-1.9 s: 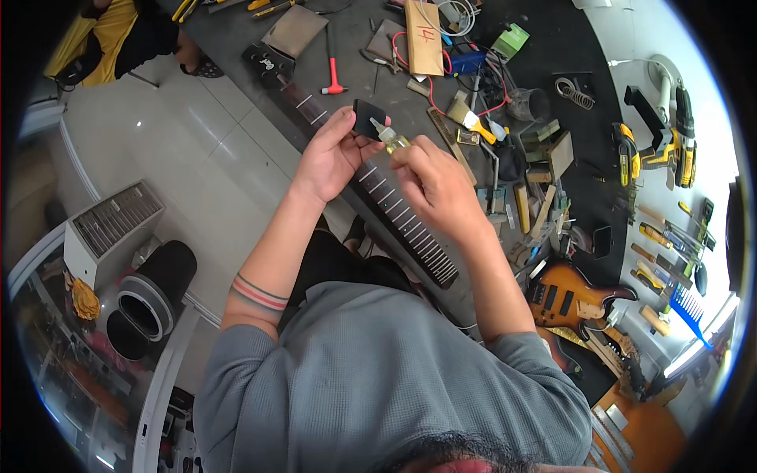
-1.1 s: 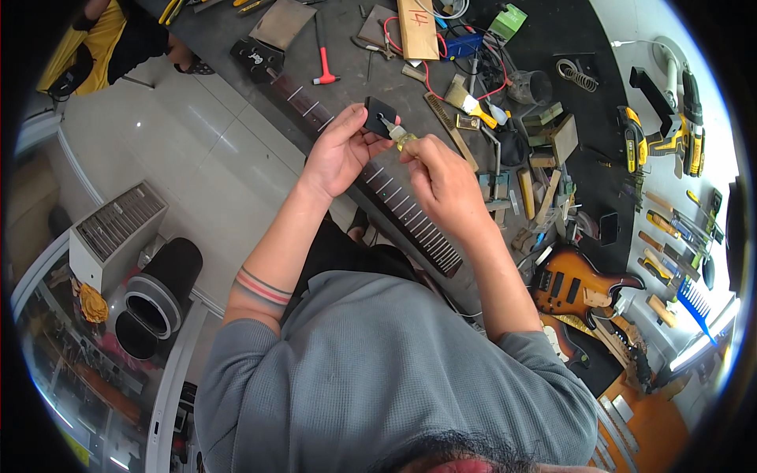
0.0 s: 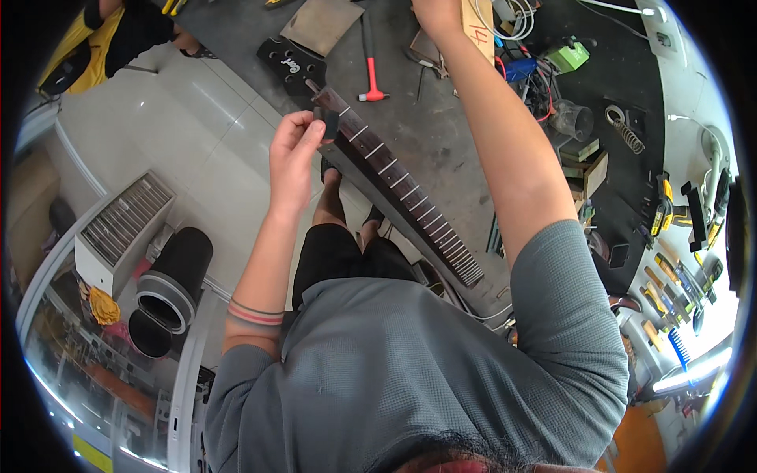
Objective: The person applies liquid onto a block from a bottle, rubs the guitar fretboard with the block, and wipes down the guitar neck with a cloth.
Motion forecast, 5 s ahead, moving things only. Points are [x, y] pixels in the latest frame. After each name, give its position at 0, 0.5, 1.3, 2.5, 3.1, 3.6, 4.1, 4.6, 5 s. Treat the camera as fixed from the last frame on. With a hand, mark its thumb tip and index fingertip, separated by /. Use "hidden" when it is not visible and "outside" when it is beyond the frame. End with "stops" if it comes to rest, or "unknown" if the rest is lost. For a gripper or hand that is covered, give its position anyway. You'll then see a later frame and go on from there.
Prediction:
small black square block: [328, 124] hidden hidden [321, 95] hidden hidden hidden hidden hidden
left hand: [316, 118]/[322, 112] [362, 141]/[361, 139] [384, 156]/[392, 150] [332, 98]/[332, 96] [405, 195]/[408, 194] [401, 181]/[406, 184] [415, 210]/[422, 212] [432, 219]/[438, 222] [437, 222]/[441, 222]
right hand: outside [452, 40]/[483, 21] [474, 284]/[471, 283] [475, 280]/[473, 281] [476, 280]/[474, 281] [472, 274]/[470, 274] stops

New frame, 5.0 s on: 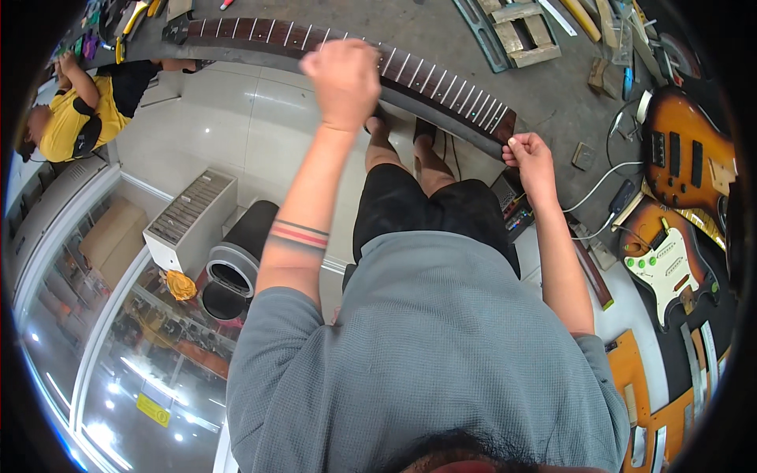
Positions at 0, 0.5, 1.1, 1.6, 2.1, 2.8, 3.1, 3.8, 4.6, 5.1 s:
left hand: [375, 54]/[376, 51] [368, 42]/[368, 40] [491, 112]/[496, 111] [497, 107]/[502, 105] [478, 136]/[487, 135] [482, 133]/[490, 130] [485, 115]/[489, 113] [484, 107]/[488, 106] [468, 117]/[474, 114] [443, 84]/[447, 79]

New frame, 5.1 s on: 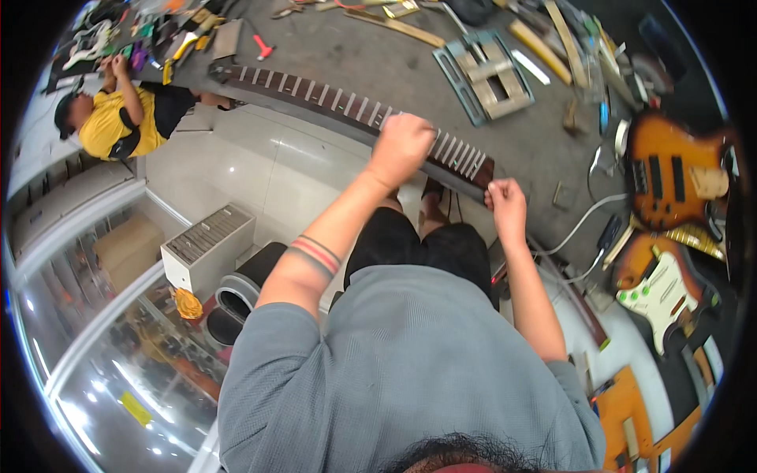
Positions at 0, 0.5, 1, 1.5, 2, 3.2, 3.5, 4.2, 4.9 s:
small black square block: hidden [250, 113] [219, 118] [223, 99] [227, 90] [271, 111] [291, 113] [303, 97] [235, 94]
small squeeze bottle of yellow liquid: hidden outside outside [227, 38] [231, 74] [371, 118] [430, 143] [497, 184] [251, 1]
left hand: [428, 137]/[432, 133] [235, 114]/[246, 107] [207, 120]/[216, 111] [210, 101]/[221, 93] [217, 91]/[224, 86] [255, 109]/[262, 106] [273, 111]/[282, 107] [287, 91]/[294, 89] [239, 91]/[233, 89]
right hand: [492, 181]/[492, 184] [392, 83]/[396, 70] outside [250, 43]/[268, 34] [259, 84]/[273, 72] [386, 128]/[401, 122] [435, 153]/[451, 149] [495, 192]/[511, 192] [262, 2]/outside

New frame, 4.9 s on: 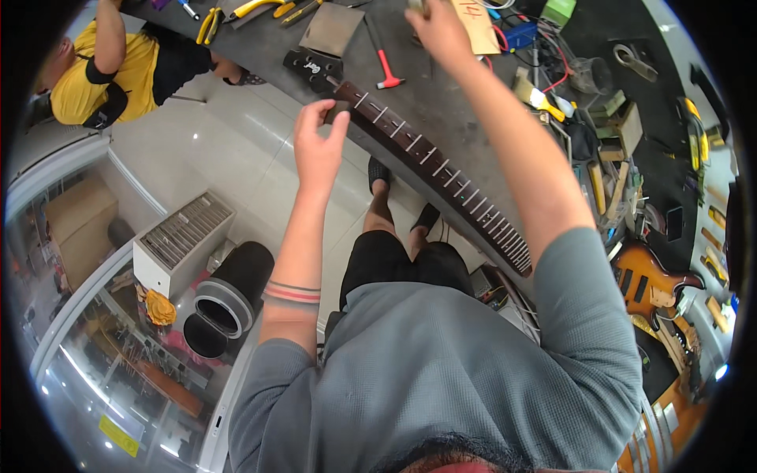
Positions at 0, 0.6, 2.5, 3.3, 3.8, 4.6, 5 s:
small black square block: [336, 111] hidden hidden [528, 262] hidden hidden hidden
left hand: [344, 110]/[333, 101] [402, 137]/[405, 130] [501, 240]/[506, 239] [519, 261]/[527, 260] [509, 258]/[520, 258] [502, 229]/[512, 230] [515, 247]/[522, 248]
right hand: [410, 8]/outside outside [525, 263]/[522, 265] stops

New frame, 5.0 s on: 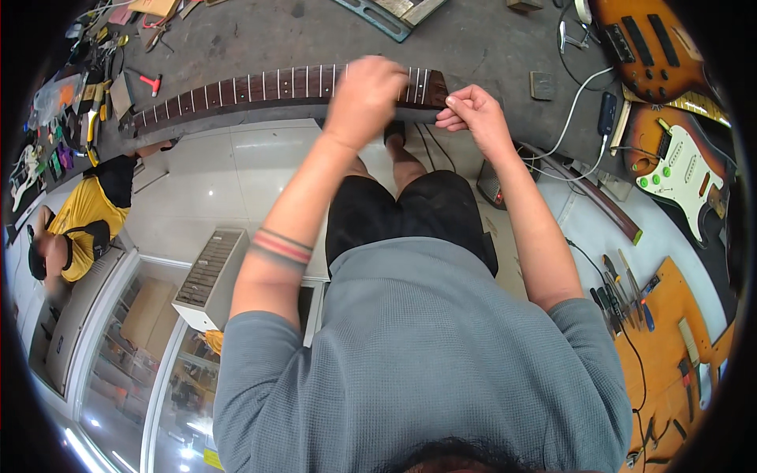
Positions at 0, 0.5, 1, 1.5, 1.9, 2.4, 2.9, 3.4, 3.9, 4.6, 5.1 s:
small black square block: hidden hidden [376, 77] [397, 87] [413, 96] [433, 108] [438, 101] hidden hidden hidden hidden
left hand: [389, 82]/[399, 76] [365, 77]/[371, 72] [377, 72]/[381, 67] [381, 68]/[385, 64] [406, 78]/[413, 72] [414, 111]/[427, 100] [416, 100]/[425, 92] [369, 78]/[370, 74] [349, 75]/[349, 70] [310, 101]/[313, 91] [339, 90]/[339, 85]

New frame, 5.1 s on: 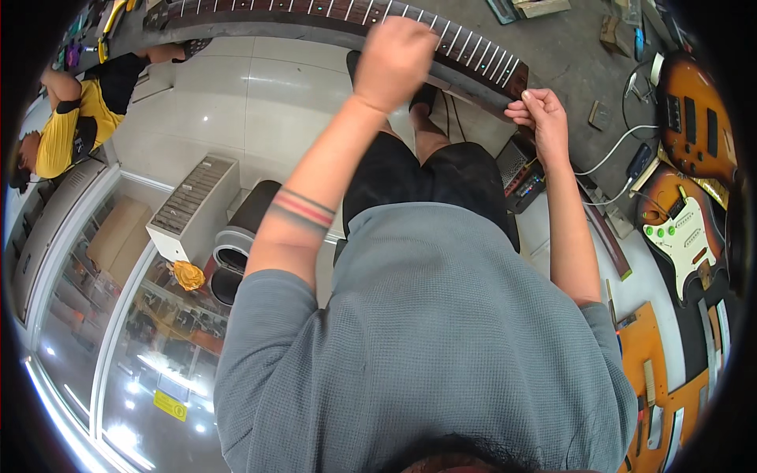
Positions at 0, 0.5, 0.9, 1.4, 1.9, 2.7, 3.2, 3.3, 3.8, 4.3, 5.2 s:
left hand: [424, 41]/[429, 36] [439, 53]/[451, 48] [381, 23]/[389, 20] outside outside [314, 12]/[317, 7] outside outside [335, 4]/[333, 4] [349, 0]/outside [479, 68]/[489, 65]
right hand: [526, 88]/[522, 91] [526, 90]/[523, 93] [529, 91]/[526, 95] [537, 98]/[534, 101] [546, 104]/[543, 106] [554, 107]/[555, 113] [552, 106]/[552, 111] [550, 105]/[550, 110] [541, 101]/[539, 107] [521, 90]/[521, 92] [509, 88]/[508, 82]

